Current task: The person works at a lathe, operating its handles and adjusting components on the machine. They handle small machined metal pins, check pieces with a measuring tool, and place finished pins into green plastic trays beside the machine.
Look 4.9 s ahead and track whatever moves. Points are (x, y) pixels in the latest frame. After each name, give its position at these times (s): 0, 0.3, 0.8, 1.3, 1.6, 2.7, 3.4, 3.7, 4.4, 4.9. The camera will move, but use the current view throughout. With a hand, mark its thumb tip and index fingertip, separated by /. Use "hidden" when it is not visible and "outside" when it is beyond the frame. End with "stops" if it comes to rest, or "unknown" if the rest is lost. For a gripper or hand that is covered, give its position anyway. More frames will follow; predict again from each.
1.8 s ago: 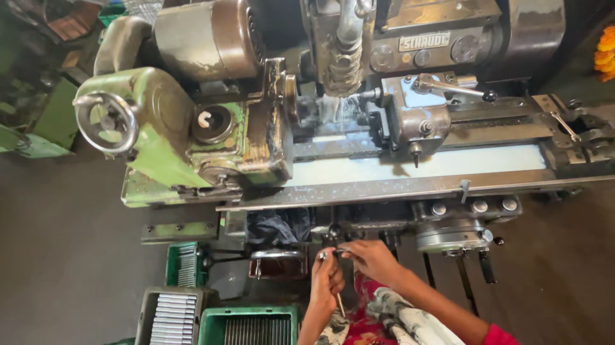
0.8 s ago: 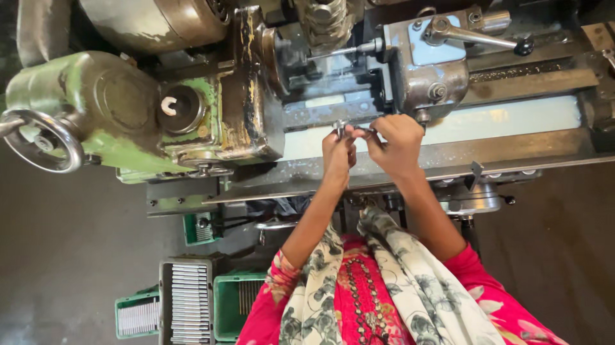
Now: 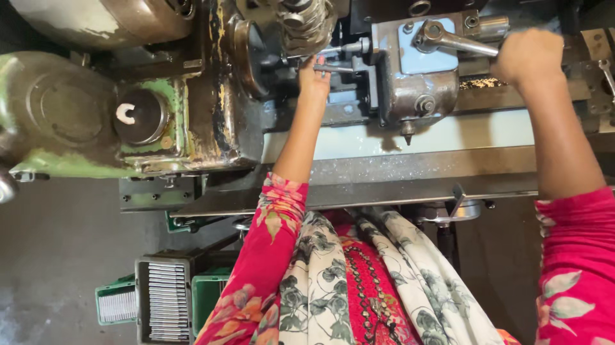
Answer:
machined steel pin: (331, 68) (321, 74) (325, 87) (312, 77) (313, 64) (315, 62) (316, 62) (315, 61) stops
machined steel pin: (317, 53) (318, 54) (326, 95) (314, 69) (316, 75) (316, 75) (317, 68) (316, 71) (315, 80) (298, 98)
steel drive dog clamp: hidden hidden hidden (283, 80) (284, 65) hidden (284, 66) (283, 65) stops
steel drive dog clamp: (285, 59) (284, 62) (283, 70) (282, 77) (281, 82) (283, 83) hidden hidden hidden (271, 92)
steel tailstock lever with black knob: (471, 45) (469, 48) (462, 59) (463, 54) (466, 57) (469, 57) (476, 60) (483, 61) (501, 64) (481, 56)
left hand: (312, 40)/(308, 38) (302, 35)/(301, 37) (309, 45)/(310, 45) (287, 51)/(292, 56) (285, 52)/(287, 54) stops
right hand: (491, 65)/(512, 56) (488, 60)/(508, 56) (485, 78)/(497, 78) (491, 74)/(504, 74) (495, 76)/(503, 75) (504, 80)/(509, 78) (504, 76)/(504, 72) unknown

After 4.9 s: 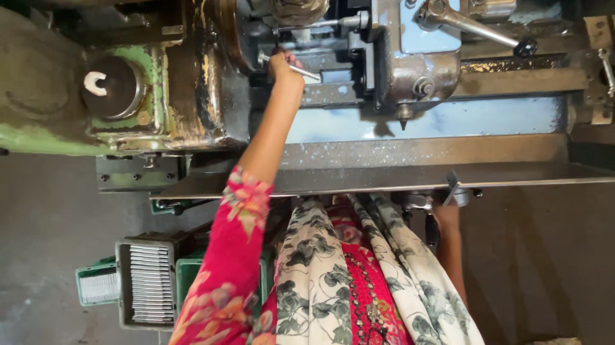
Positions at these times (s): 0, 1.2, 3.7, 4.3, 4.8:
machined steel pin: (292, 69) (237, 222) hidden hidden hidden
steel drive dog clamp: (263, 59) (237, 221) (399, 226) (391, 204) (384, 211)
left hand: (282, 36)/(282, 34) (245, 201)/(249, 218) unknown
right hand: (438, 186)/(441, 200) (270, 200)/(262, 211) (388, 228)/(392, 218) (378, 205)/(382, 198) (372, 213)/(377, 206)

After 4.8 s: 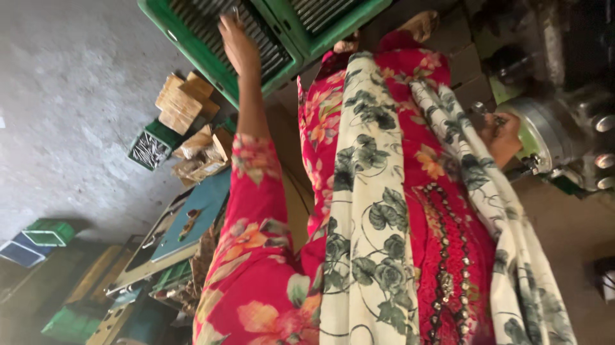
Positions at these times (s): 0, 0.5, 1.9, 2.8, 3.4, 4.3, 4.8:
machined steel pin: (236, 19) (492, 14) (466, 10) outside (603, 5) outside outside
steel drive dog clamp: (498, 123) (530, 44) (481, 59) (504, 5) outside outside outside
left hand: (239, 22)/(229, 4) (494, 13)/outside (483, 27)/(486, 9) outside outside outside outside
right hand: (487, 110)/(498, 112) (530, 36)/(530, 37) (489, 53)/(473, 59) (525, 48)/(530, 33) outside outside outside

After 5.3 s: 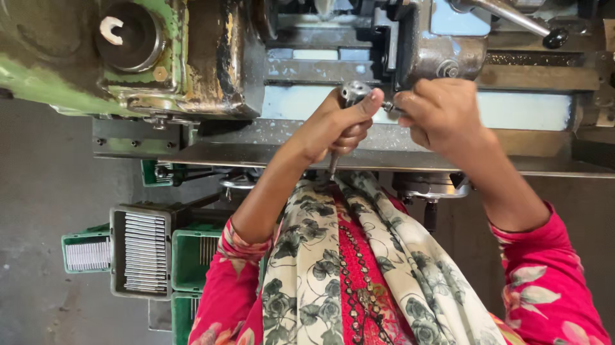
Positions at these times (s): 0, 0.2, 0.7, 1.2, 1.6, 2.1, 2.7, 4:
machined steel pin: (342, 136) (351, 119) (345, 133) (350, 130) (354, 130) (356, 132) (370, 84) hidden
steel drive dog clamp: (355, 92) (365, 77) (369, 89) (369, 84) (372, 87) (376, 93) (375, 63) hidden
small black wrench: (397, 109) (407, 92) (409, 107) (416, 104) (414, 108) (418, 117) (426, 80) hidden
steel tailstock lever with black knob: (511, 15) (511, 15) (511, 15) (511, 15) (511, 15) (511, 15) (511, 15) (489, 75)
left hand: (375, 92)/(355, 118) (386, 84)/(373, 106) (391, 96)/(384, 120) (388, 93)/(380, 111) (390, 95)/(382, 109) (402, 110)/(387, 115) (396, 67)/(391, 85) unknown
right hand: (390, 111)/(394, 95) (406, 95)/(411, 89) (405, 111)/(415, 96) (411, 106)/(421, 94) (406, 113)/(419, 100) (411, 117)/(421, 110) (406, 72)/(434, 89) (503, 81)/(507, 77)

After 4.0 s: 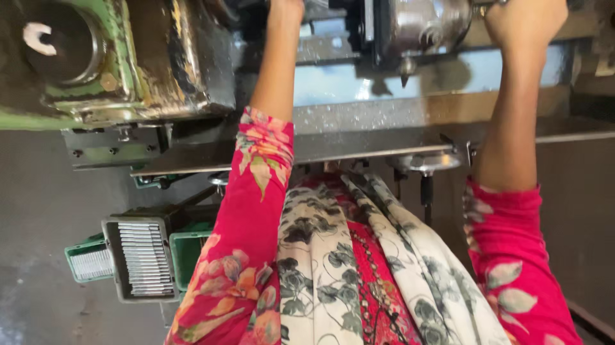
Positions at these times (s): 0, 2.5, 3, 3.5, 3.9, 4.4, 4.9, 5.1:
machined steel pin: hidden (278, 34) (111, 205) (192, 225) (212, 207) (248, 230) (274, 250) (284, 235)
steel drive dog clamp: hidden outside (102, 195) (155, 217) (178, 184) (221, 196) (247, 219) (251, 207)
flat metal snap gauge: (452, 148) (452, 148) (452, 148) (452, 148) (472, 135) (286, 266) (303, 259) (303, 267)
steel tailstock lever with black knob: (492, 2) outside hidden hidden hidden hidden hidden hidden
right hand: (507, 7)/(512, 2) (609, 136)/outside (410, 112)/(419, 103) (489, 169)/(485, 170) (479, 117)/(482, 122) (298, 240)/(288, 244) (310, 249)/(308, 237) (312, 256)/(309, 241)

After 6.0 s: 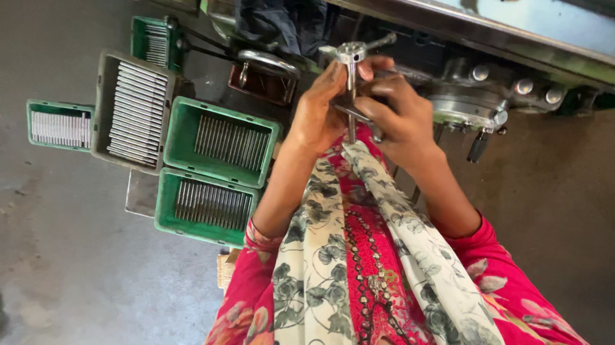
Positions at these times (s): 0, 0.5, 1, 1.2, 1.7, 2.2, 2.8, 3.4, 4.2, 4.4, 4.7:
machined steel pin: (352, 96) (287, 150) (265, 157) (282, 139) (338, 105) (351, 118) (282, 128) (297, 111) (310, 118) (316, 122) (297, 122)
steel drive dog clamp: (351, 52) (280, 124) (253, 127) (272, 109) (335, 73) (351, 86) (270, 100) (297, 107) (311, 115) (318, 120) (326, 130)
flat metal snap gauge: (356, 113) (297, 147) (275, 148) (296, 135) (349, 115) (351, 135) (457, 95) (591, 44) hidden hidden hidden
left hand: (333, 64)/(357, 74) (276, 129)/(288, 134) (248, 134)/(263, 139) (267, 114)/(281, 119) (327, 85)/(347, 92) (342, 99)/(357, 92) (285, 99)/(284, 105) (315, 100)/(312, 110) (328, 103)/(322, 121) (335, 109)/(321, 123) (330, 116)/(322, 128)
right hand: (370, 113)/(361, 99) (520, 105)/(522, 112) (505, 107)/(512, 103) (493, 101)/(489, 102) (350, 121)/(350, 107) (353, 139)/(357, 131) (605, 51)/(611, 43) (360, 104)/(358, 105) (352, 99)/(345, 110) (353, 102)/(350, 114) (345, 110)/(346, 122)

